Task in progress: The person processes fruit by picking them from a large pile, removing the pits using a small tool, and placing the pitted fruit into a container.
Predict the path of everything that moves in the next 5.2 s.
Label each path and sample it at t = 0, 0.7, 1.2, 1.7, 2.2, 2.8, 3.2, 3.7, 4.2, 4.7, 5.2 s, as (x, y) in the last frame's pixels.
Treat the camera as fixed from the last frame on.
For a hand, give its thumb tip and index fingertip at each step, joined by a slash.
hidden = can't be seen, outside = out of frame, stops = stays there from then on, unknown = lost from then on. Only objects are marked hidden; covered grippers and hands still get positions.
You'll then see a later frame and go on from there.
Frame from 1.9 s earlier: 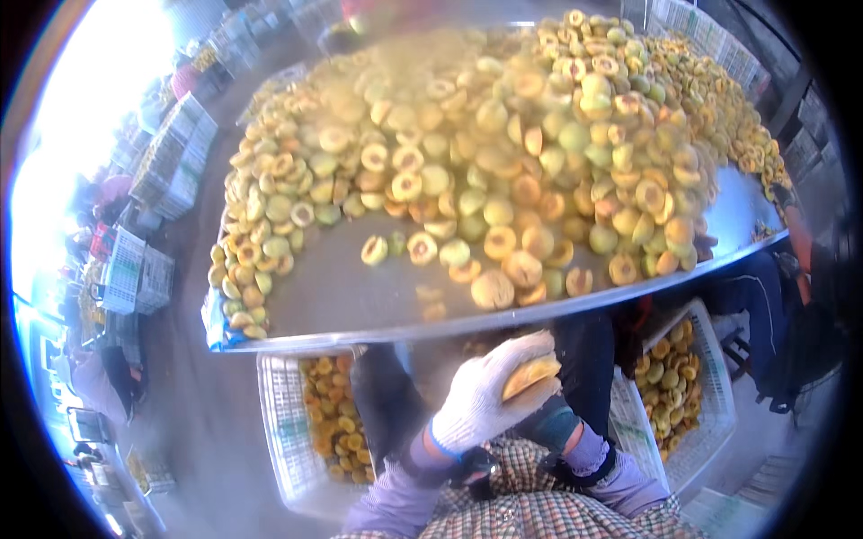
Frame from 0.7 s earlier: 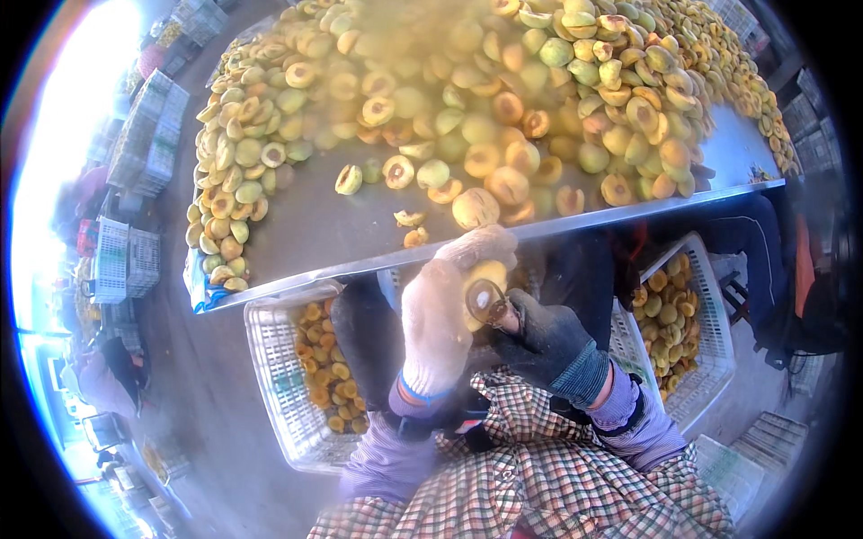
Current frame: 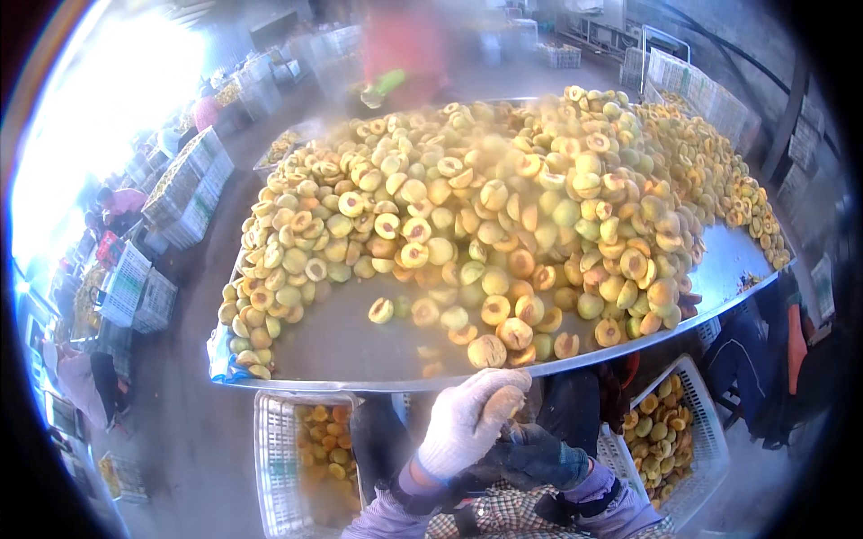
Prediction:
metal loop pitting tool: (512, 431) (519, 427) (522, 438) (527, 451) (530, 444) (531, 425) (506, 426) (498, 428) (489, 424) (488, 424) hidden
yellow peach half: (504, 403) (510, 410) hidden hidden hidden (416, 398) hidden hidden hidden hidden hidden
greenish peach half: (454, 318) (454, 318) (454, 318) (454, 318) (454, 318) (454, 318) (450, 318) (436, 348) (466, 388) (486, 408) (496, 415)
left hand: (513, 395)/(520, 385) (524, 407)/(530, 391) (532, 403)/(532, 395) (544, 414)/(547, 401) (551, 404)/(555, 401) (405, 376)/(421, 375) (460, 342)/(458, 328) (429, 333)/(434, 332) (456, 368)/(470, 365) (472, 393)/(488, 383) (522, 392)/(526, 380)
right hand: (507, 438)/(492, 447) (492, 447)/(476, 429) (512, 457)/(505, 479) (521, 463)/(522, 482) (522, 453)/(533, 482) (530, 440)/(535, 467) (500, 452)/(492, 456) (486, 446)/(484, 443) (483, 453)/(483, 432) (478, 452)/(477, 441) (513, 450)/(503, 450)

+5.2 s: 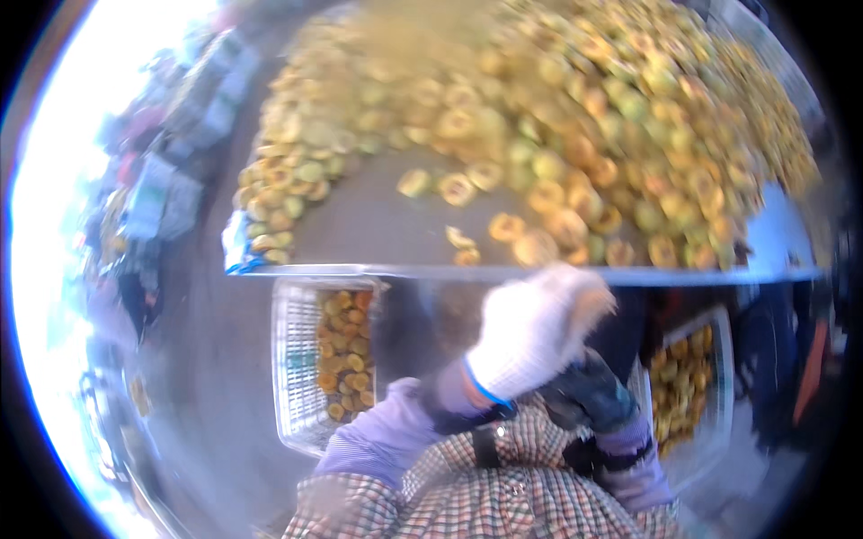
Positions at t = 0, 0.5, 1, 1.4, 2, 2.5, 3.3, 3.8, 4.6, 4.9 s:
metal loop pitting tool: hidden hidden hidden (562, 346) (538, 353) (549, 331) (549, 320) (535, 325) (535, 344) (542, 360)
greenish peach half: (558, 329) (571, 340) (585, 352) (557, 323) (501, 302) hidden hidden hidden hidden hidden
yellow-orange peach half: (506, 228) (506, 228) (506, 228) (506, 228) (506, 228) (517, 227) (531, 258) (507, 303) (536, 325) (543, 333)
left hand: (584, 302)/(591, 289) (600, 293)/(594, 289) (605, 304)/(617, 313) (555, 272)/(585, 295) (469, 254)/(511, 263) (496, 236)/(487, 226) (534, 275)/(519, 250) (473, 268)/(514, 259) (506, 273)/(563, 285) (542, 285)/(567, 303)
right hand: (560, 375)/(548, 371) (569, 357)/(570, 380) (575, 355)/(584, 381) (558, 383)/(573, 400) (532, 389)/(526, 401) (536, 367)/(536, 375) (535, 342)/(534, 338) (517, 359)/(517, 333) (516, 370)/(516, 362) (518, 374)/(512, 369)

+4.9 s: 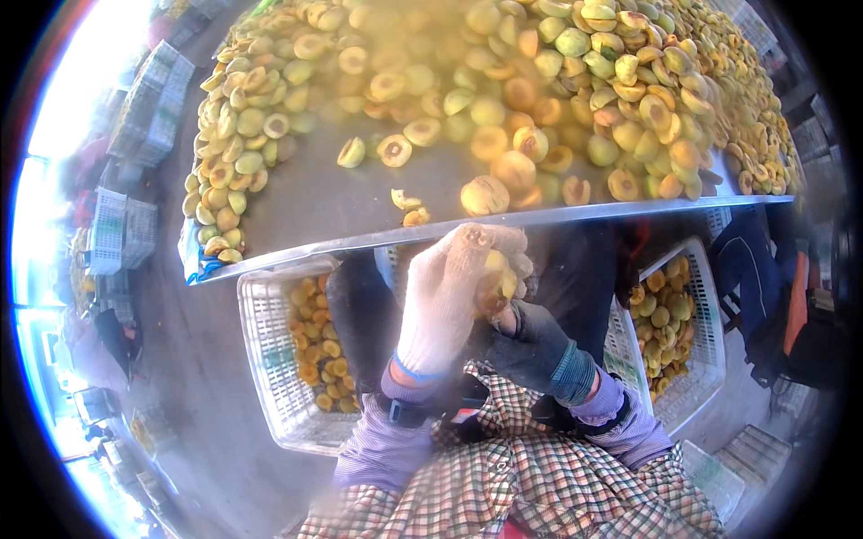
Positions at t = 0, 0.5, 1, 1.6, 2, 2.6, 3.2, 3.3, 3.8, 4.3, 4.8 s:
metal loop pitting tool: (502, 313) (526, 343) (495, 318) (500, 286) (497, 281) (508, 250) (501, 264) (502, 263) (484, 283) (490, 284) (504, 266)
large yellow-orange peach half: (484, 197) (484, 197) (484, 197) (460, 173) (419, 158) (473, 237) (455, 255) (456, 238) (466, 248) (485, 258) (496, 256)
left hand: (476, 230)/(513, 246) (553, 276)/(548, 270) (360, 238)/(349, 228) (471, 174)/(458, 174) (428, 174)/(429, 168) (477, 228)/(480, 195) (462, 258)/(462, 226) (452, 236)/(451, 208) (437, 239)/(456, 209) (467, 233)/(487, 223) (487, 227)/(503, 213)
right hand: (478, 332)/(471, 327) (528, 347)/(506, 367) (510, 335)/(500, 341) (495, 327)/(494, 332) (490, 318)/(495, 328) (491, 292)/(491, 291) (487, 292)/(485, 290) (490, 290)/(482, 290) (476, 310)/(473, 290) (479, 295)/(474, 316) (508, 272)/(488, 285)

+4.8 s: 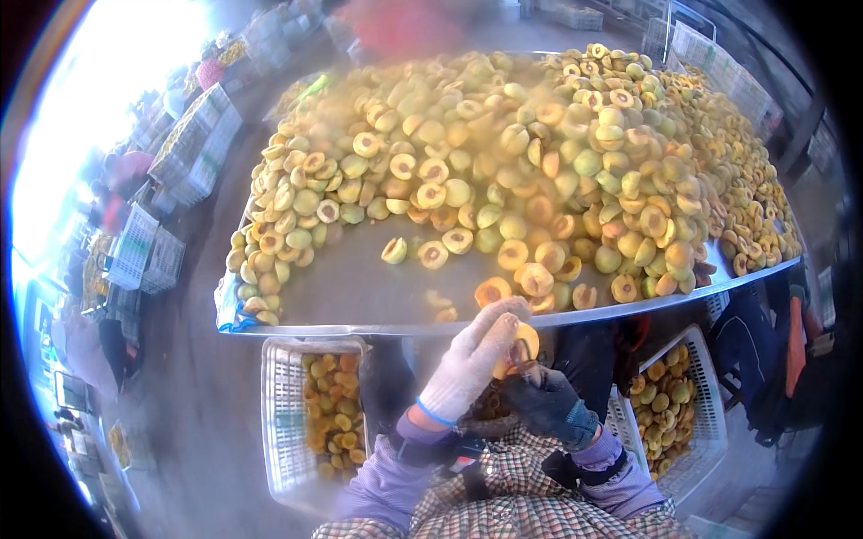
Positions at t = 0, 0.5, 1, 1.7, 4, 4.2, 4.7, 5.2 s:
metal loop pitting tool: (520, 357) (503, 370) (505, 365) (528, 378) (547, 381) (532, 375) (525, 368) (512, 368)
large yellow-orange peach half: (516, 348) (493, 350) (500, 349) (533, 344) (453, 335) hidden hidden hidden
large orange peach half: (492, 292) (492, 292) (492, 292) (492, 292) (492, 292) (492, 292) (510, 289) (496, 323)
left hand: (512, 325)/(524, 315) (466, 329)/(488, 315) (477, 342)/(486, 317) (533, 334)/(538, 321) (417, 310)/(439, 309) (367, 322)/(363, 313) (514, 288)/(498, 271) (486, 309)/(490, 296)
right hand: (523, 362)/(506, 372) (492, 404)/(494, 397) (491, 402)/(488, 389) (514, 398)/(494, 401) (550, 395)/(541, 423) (527, 405)/(518, 418) (521, 389)/(513, 395) (502, 393)/(498, 387)

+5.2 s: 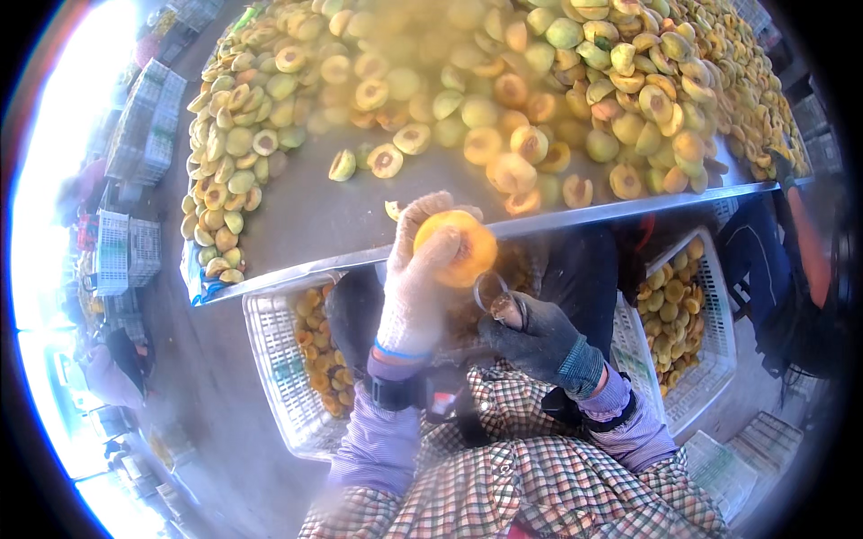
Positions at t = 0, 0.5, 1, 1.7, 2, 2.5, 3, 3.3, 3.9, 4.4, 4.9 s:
metal loop pitting tool: (494, 294) (501, 296) (521, 319) (495, 355) (513, 313) (559, 291) (553, 287) (534, 294) (508, 314) (505, 313) (516, 353)
large orange peach half: (456, 248) (498, 282) (535, 276) (500, 280) hidden hidden hidden hidden hidden hidden hidden
pale orange peach half: (511, 174) (511, 174) (511, 174) (511, 174) (511, 174) (511, 174) (451, 183) (469, 209) (480, 309) (505, 348) (546, 384)
yellow peach half with dark center: hidden hidden hidden hidden hidden hidden (379, 151) (418, 178) stops
pale peach half with red pit: (384, 160) (384, 160) (384, 160) (384, 160) (384, 160) (384, 160) (336, 182) (323, 188) stops
left hand: (443, 227)/(450, 206) (437, 269)/(473, 236) (525, 254)/(534, 249) (447, 214)/(511, 232) (318, 257)/(305, 243) (596, 196)/(593, 176) (449, 200)/(434, 179) (453, 228)/(448, 193) (438, 259)/(471, 230) (451, 284)/(480, 238) (505, 291)/(535, 301)
right hand: (483, 328)/(479, 319) (486, 332)/(480, 317) (508, 333)/(481, 329) (498, 357)/(510, 385) (514, 335)/(511, 344) (557, 319)/(550, 329) (549, 313)/(547, 326) (531, 328)/(527, 323) (501, 348)/(490, 324) (494, 355)/(490, 334) (502, 373)/(481, 372)

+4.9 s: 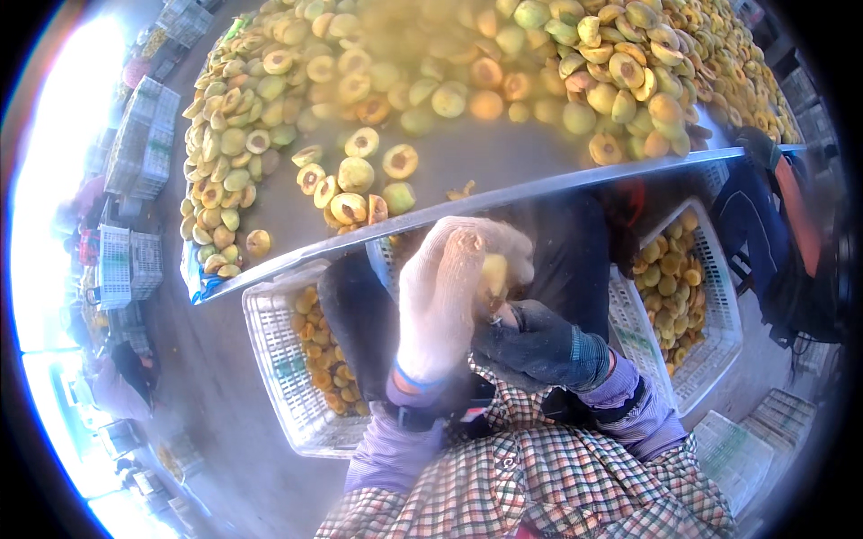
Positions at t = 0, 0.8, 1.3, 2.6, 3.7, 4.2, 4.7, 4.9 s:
metal loop pitting tool: (499, 313) (507, 275) (491, 258) (533, 285) (513, 268) (478, 274) (478, 264) (475, 250)
yellow peach half with dark center: (399, 162) (399, 162) (434, 165) hidden hidden hidden hidden hidden
green-skinned peach half: (398, 197) (398, 197) (398, 197) (398, 197) (398, 197) (398, 197) (433, 173) (461, 198)
left hand: (471, 233)/(507, 247) (321, 236)/(318, 231) (444, 159)/(425, 147) (553, 214)/(550, 201) (315, 241)/(306, 235) (408, 185)/(386, 169) (434, 169)/(438, 160) (434, 181)/(465, 174)
right hand: (486, 333)/(465, 335) (511, 325)/(493, 325) (493, 295)/(489, 297) (522, 328)/(498, 324) (529, 315)/(522, 330) (480, 308)/(478, 308) (477, 300)/(474, 294) (469, 286)/(467, 272)

